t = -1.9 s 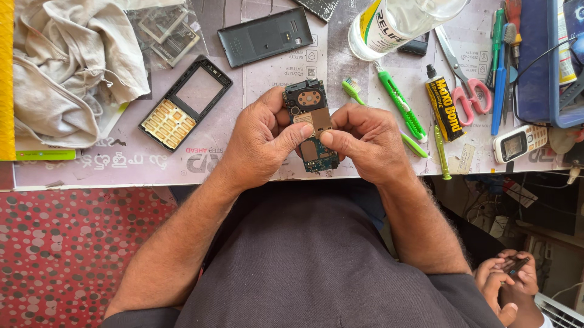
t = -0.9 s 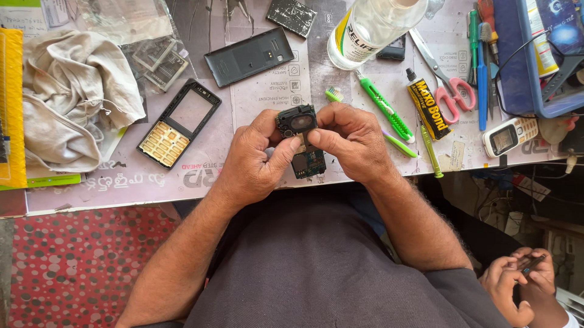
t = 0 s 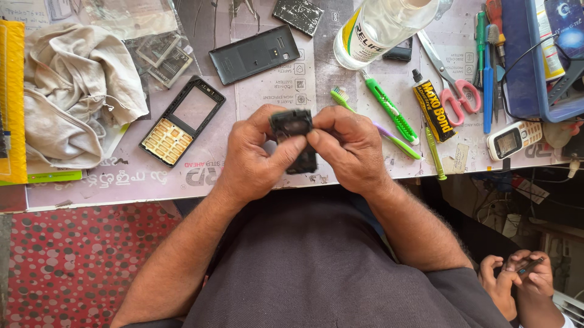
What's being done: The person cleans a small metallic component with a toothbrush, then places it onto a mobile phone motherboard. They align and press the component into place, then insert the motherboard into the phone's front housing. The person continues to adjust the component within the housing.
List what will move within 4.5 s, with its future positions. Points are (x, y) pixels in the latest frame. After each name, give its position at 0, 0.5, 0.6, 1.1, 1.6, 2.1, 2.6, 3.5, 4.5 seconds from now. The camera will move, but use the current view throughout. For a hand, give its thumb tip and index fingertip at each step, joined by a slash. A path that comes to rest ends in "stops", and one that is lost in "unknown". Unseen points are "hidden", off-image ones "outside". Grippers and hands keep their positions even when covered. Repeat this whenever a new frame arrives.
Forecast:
phone motherboard with speaker: (295, 139) (288, 145) (289, 144) (287, 136) (287, 133) (300, 122) (301, 128) (301, 132) (296, 126)
left hand: (300, 138)/(300, 126) (294, 138)/(300, 125) (293, 139)/(300, 126) (291, 132)/(294, 116) (292, 130)/(292, 110) (295, 129)/(296, 113) (294, 126)/(293, 126) (293, 127)/(293, 128) (290, 123)/(289, 109)
right hand: (312, 135)/(313, 132) (308, 137)/(307, 137) (306, 134)/(306, 135) (306, 139)/(300, 127) (299, 144)/(298, 121) (311, 125)/(309, 112) (304, 128)/(302, 120) (316, 122)/(300, 122) (306, 135)/(295, 117)

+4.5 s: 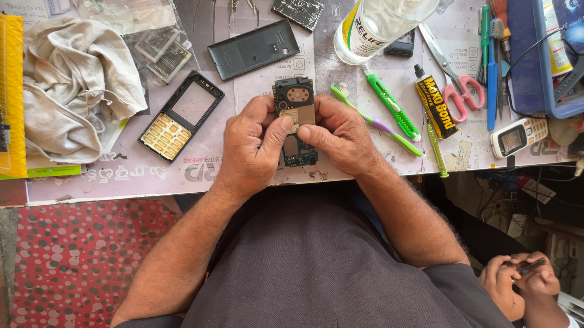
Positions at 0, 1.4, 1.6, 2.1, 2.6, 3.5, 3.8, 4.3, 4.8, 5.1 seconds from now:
left hand: (289, 118)/(289, 104) (287, 114)/(286, 119) (289, 116)/(285, 122) (290, 116)/(287, 123) (290, 116)/(289, 120) (289, 118)/(286, 121) stops
right hand: (306, 131)/(295, 113) (304, 121)/(295, 117) (306, 119)/(295, 115) (318, 117)/(298, 114) (314, 115)/(300, 121) (314, 115)/(299, 123) (313, 117)/(298, 120) (308, 117)/(298, 122) stops

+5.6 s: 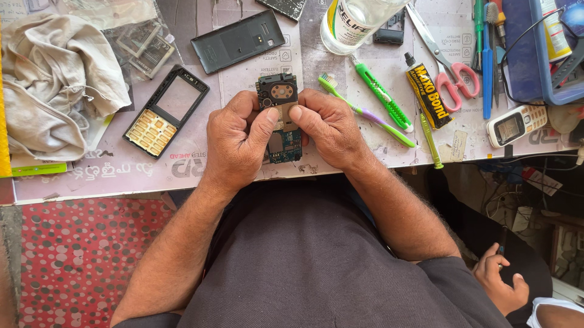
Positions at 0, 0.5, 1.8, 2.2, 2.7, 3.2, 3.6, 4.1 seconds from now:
phone motherboard with speaker: (280, 118) (280, 117) (280, 116) (279, 116) (279, 115) (281, 115) (292, 113) (292, 112)
left hand: (273, 110)/(269, 117) (273, 111)/(270, 117) (273, 110)/(271, 113) (274, 109)/(271, 113) (274, 110)/(268, 116) (274, 107)/(266, 113) (279, 107)/(278, 114) (281, 109)/(280, 111)
right hand: (295, 110)/(287, 116) (294, 111)/(287, 118) (293, 109)/(290, 120) (293, 109)/(289, 119) (293, 110)/(285, 114) (294, 109)/(287, 113) (308, 106)/(303, 113) (309, 102)/(302, 111)

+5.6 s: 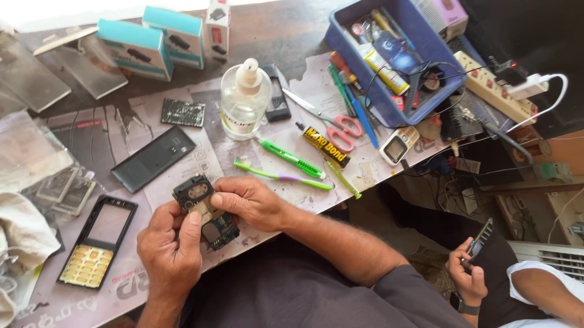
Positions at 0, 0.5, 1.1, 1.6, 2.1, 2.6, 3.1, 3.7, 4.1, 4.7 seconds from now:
phone motherboard with speaker: (206, 212) (218, 195) (219, 200) (214, 196) stops
left hand: (193, 214)/(190, 203) (207, 205)/(203, 192) (206, 204)/(205, 197) (201, 202)/(199, 194) stops
right hand: (216, 204)/(207, 205) (233, 187)/(221, 188) (246, 205)/(223, 197) (252, 234)/(226, 203) (255, 232)/(230, 202) (252, 235)/(232, 203) (251, 235)/(235, 204) (253, 229)/(236, 202) stops

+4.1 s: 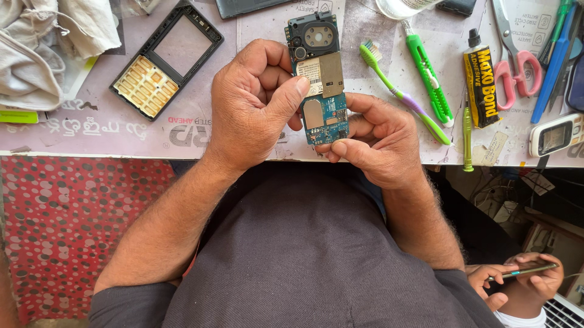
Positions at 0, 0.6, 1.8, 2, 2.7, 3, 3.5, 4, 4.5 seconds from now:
phone motherboard with speaker: (318, 77) (319, 78) (354, 94) (357, 95) (366, 96) (368, 92) (367, 96) stops
black phone front housing with keypad: (167, 60) (167, 60) (179, 42) (177, 43) (248, 73) (259, 78) (248, 83) (246, 87) (247, 90)
left hand: (304, 80)/(299, 69) (306, 79)/(301, 68) (207, 66)/(161, 4) (208, 65)/outside (244, 58)/(258, 51) (236, 49)/(278, 42) (220, 51)/(272, 45) (222, 57)/(266, 41) (231, 66)/(271, 51)
right hand: (339, 142)/(332, 99) (340, 143)/(332, 98) (373, 114)/(358, 96) (372, 115)/(362, 91) (406, 96)/(357, 80) (408, 85)/(356, 74) (409, 90)/(357, 81) (406, 98)/(352, 84) (408, 98)/(353, 83)

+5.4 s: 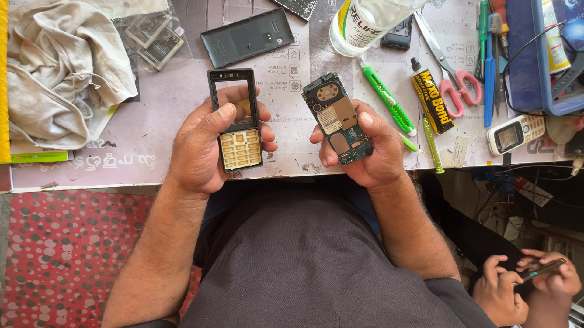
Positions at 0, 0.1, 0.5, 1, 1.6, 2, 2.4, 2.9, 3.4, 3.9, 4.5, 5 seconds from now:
phone motherboard with speaker: (338, 118) (338, 118) (337, 118) (339, 115) (344, 111) (310, 107) (287, 104) (313, 106) (302, 105) (320, 96) (321, 100) (317, 94)
black phone front housing with keypad: (236, 119) (236, 119) (237, 119) (242, 115) (257, 118) (256, 116) (258, 116) (253, 116) (252, 118) (251, 115) (252, 122) (264, 127)
left hand: (227, 107)/(254, 92) (228, 108)/(254, 92) (220, 100)/(254, 93) (205, 96)/(263, 84) (236, 106)/(270, 88) (232, 101)/(266, 78) (236, 102)/(267, 79) (220, 94)/(260, 77) (221, 93)/(262, 78) (218, 99)/(259, 80) (227, 116)/(248, 85) (245, 130)/(253, 85)
right hand: (370, 114)/(327, 108) (370, 114)/(327, 108) (371, 115)/(328, 108) (371, 110)/(330, 104) (374, 110)/(332, 100) (325, 128)/(313, 98) (297, 130)/(289, 97) (346, 108)/(309, 103) (316, 111)/(308, 78) (336, 111)/(313, 84) (347, 102)/(310, 88) (340, 108)/(312, 79)

